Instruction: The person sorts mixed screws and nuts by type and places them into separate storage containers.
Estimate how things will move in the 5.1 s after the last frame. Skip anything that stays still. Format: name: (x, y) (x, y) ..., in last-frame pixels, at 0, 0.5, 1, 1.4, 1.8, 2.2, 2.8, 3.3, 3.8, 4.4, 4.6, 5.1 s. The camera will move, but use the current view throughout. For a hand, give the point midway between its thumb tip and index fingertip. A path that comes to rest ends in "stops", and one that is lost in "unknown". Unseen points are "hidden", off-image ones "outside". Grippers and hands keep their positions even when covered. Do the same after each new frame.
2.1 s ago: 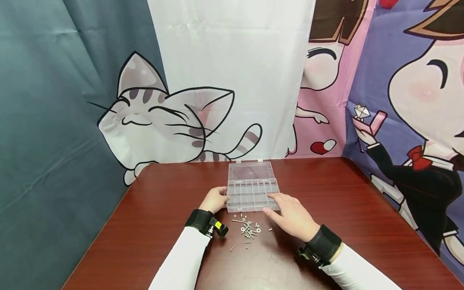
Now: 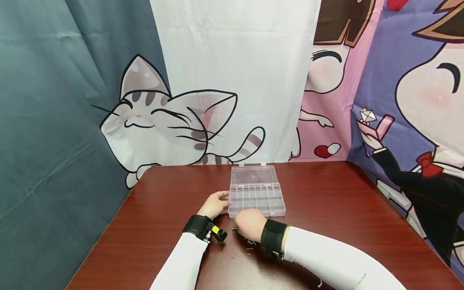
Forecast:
long silver screw: (235, 229) (248, 207) (245, 187) (241, 183) (239, 183) (239, 187) hidden hidden hidden (238, 202) stops
right hand: (236, 227) (247, 211) (246, 191) (241, 187) (241, 187) (240, 190) (239, 199) (239, 200) (237, 197) (248, 214) (249, 217) (245, 223)

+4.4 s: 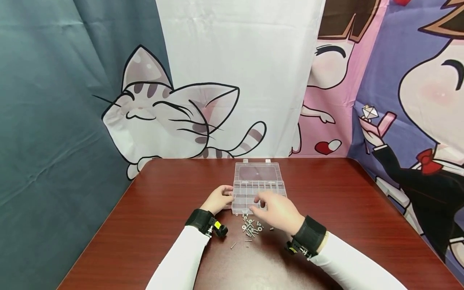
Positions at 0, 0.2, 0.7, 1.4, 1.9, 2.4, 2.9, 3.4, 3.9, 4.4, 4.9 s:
silver screw: hidden hidden hidden hidden hidden (246, 219) (247, 213) (241, 191) (239, 186) hidden hidden
right hand: (247, 208) (249, 210) (245, 217) (245, 223) (244, 222) (245, 222) (244, 215) (236, 192) stops

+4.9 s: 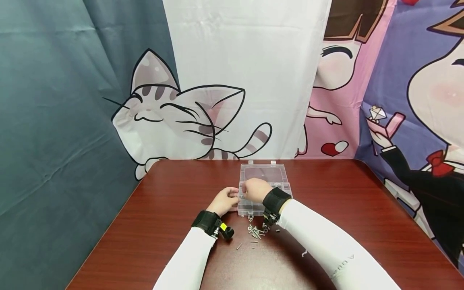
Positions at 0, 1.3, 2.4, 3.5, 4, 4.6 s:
silver screw: hidden hidden (253, 225) (255, 222) (254, 206) (248, 193)
right hand: (240, 194) (247, 222) (250, 228) (253, 225) (252, 208) (245, 197)

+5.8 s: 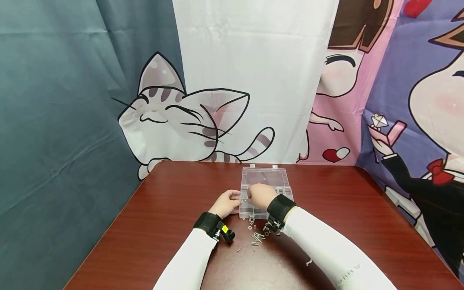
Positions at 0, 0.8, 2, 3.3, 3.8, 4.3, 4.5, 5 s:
right hand: (245, 200) (253, 214) (257, 235) (257, 238) (256, 237) (257, 238) (257, 238) (255, 232)

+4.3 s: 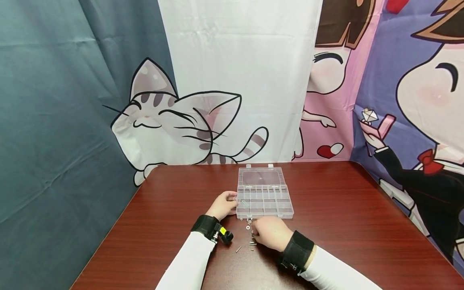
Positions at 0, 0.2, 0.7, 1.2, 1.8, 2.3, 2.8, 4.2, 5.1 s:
silver screw: (253, 236) (253, 236) (253, 231) (247, 203) (242, 189) (241, 192) hidden hidden hidden
right hand: (253, 237) (253, 238) (251, 231) (242, 206) (238, 189) (238, 193) (238, 199) (251, 212) (253, 231)

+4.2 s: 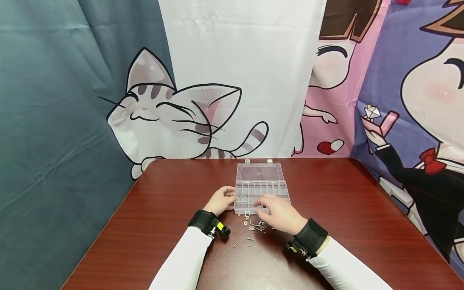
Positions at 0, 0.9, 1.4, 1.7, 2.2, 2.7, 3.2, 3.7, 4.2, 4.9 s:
silver screw: hidden (253, 225) (253, 221) (252, 206) (242, 187) (240, 191) hidden hidden hidden hidden
right hand: (249, 209) (251, 227) (251, 222) (245, 207) (237, 188) (237, 192) (236, 195) (240, 197) (268, 218) (270, 230)

